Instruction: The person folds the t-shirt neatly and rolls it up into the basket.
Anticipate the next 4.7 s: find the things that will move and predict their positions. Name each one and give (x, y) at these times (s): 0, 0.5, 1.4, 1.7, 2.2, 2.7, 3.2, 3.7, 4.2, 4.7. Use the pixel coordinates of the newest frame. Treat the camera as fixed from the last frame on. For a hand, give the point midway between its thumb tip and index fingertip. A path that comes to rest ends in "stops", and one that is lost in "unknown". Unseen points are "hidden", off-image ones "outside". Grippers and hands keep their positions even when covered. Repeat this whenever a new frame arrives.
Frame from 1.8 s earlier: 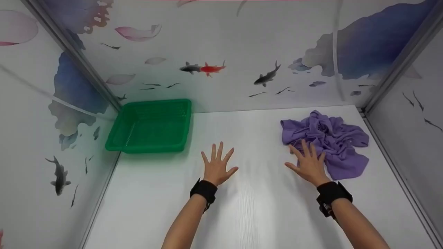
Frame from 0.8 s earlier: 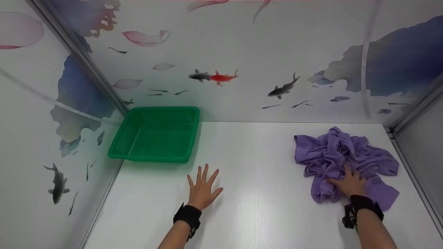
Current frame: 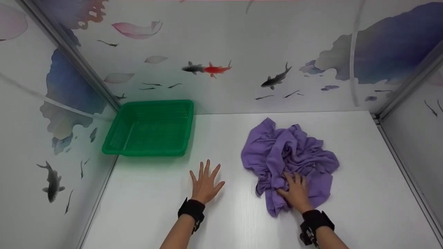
purple t-shirt: (289, 163) (260, 177) (260, 175) (262, 174) (262, 170) (265, 173) (263, 167) (263, 163) stops
left hand: (225, 174) (225, 175) (225, 149) (231, 145) (219, 145) (204, 145) (204, 144) (205, 141) (209, 133) (215, 167)
right hand: (284, 181) (262, 197) (297, 155) (295, 155) (311, 151) unknown

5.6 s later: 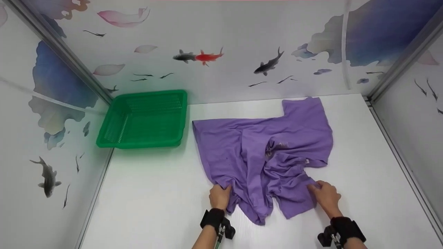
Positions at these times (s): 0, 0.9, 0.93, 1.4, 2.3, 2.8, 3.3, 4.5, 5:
purple t-shirt: (262, 156) (260, 168) (260, 168) (259, 171) (269, 169) (268, 167) (271, 167) (265, 158) (270, 159)
left hand: (231, 188) (186, 193) (186, 193) (189, 197) (222, 162) (217, 151) (225, 150) (221, 144) (218, 162)
right hand: (314, 185) (349, 188) (349, 188) (327, 173) (305, 158) (300, 149) (304, 142) (296, 135) (320, 161)

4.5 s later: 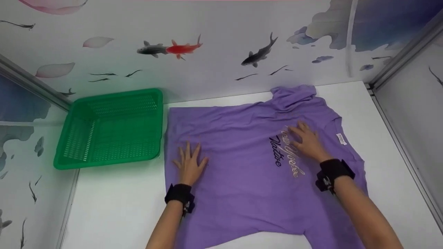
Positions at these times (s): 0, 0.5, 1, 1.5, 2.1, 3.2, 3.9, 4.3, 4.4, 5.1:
purple t-shirt: (260, 166) (265, 167) (268, 170) (271, 174) (271, 180) (269, 168) stops
left hand: (208, 152) (206, 173) (190, 190) (177, 225) (172, 239) (168, 193) (175, 184) (197, 187) (209, 188) (308, 233)
right hand: (293, 136) (320, 164) (355, 194) (370, 221) (383, 233) (366, 187) (357, 181) (363, 199) (365, 204) (362, 234)

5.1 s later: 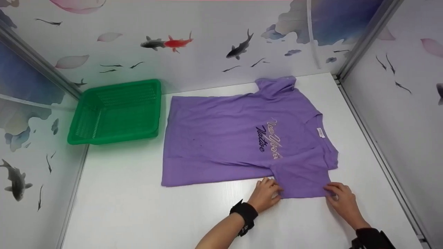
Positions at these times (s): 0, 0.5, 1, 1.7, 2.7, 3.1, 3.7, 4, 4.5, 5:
purple t-shirt: (249, 140) (249, 139) (249, 138) (245, 135) (245, 130) (246, 135) (247, 137) (248, 143) (250, 151) (249, 152)
left hand: (283, 192) (285, 192) (284, 171) (274, 132) (259, 137) (216, 146) (171, 174) (170, 183) (169, 192) (168, 178)
right hand: (327, 192) (330, 191) (333, 167) (317, 121) (307, 129) (320, 145) (329, 159) (333, 166) (336, 175) (334, 157)

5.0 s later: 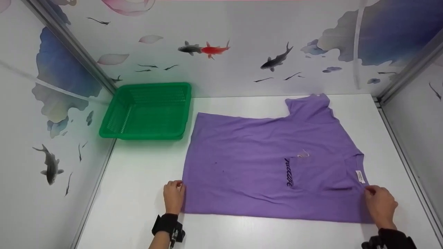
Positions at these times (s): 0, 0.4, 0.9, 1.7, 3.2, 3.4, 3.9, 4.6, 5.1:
purple t-shirt: (273, 168) (273, 168) (273, 167) (273, 168) (274, 175) (274, 175) (274, 176) (274, 176) (268, 176)
left hand: (188, 183) (201, 150) (204, 124) (209, 116) (200, 142) (200, 144) (200, 150) (266, 131) (299, 137)
right hand: (368, 188) (353, 154) (343, 130) (338, 120) (349, 151) (349, 155) (352, 159) (345, 135) (338, 131)

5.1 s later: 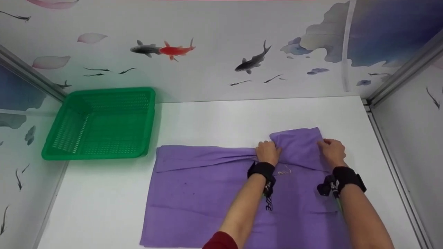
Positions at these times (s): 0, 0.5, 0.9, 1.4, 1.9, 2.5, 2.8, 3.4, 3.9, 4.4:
purple t-shirt: (246, 195) (254, 197) (248, 199) (247, 197) (247, 197) (250, 196) (251, 197) (251, 196) (238, 186) (236, 194)
left hand: (280, 150) (286, 153) (287, 169) (283, 193) (284, 190) (276, 201) (245, 191) (204, 177) (193, 191) unknown
right hand: (323, 141) (334, 148) (337, 178) (331, 202) (332, 207) (329, 220) (319, 222) (276, 217) (274, 189) (276, 181)

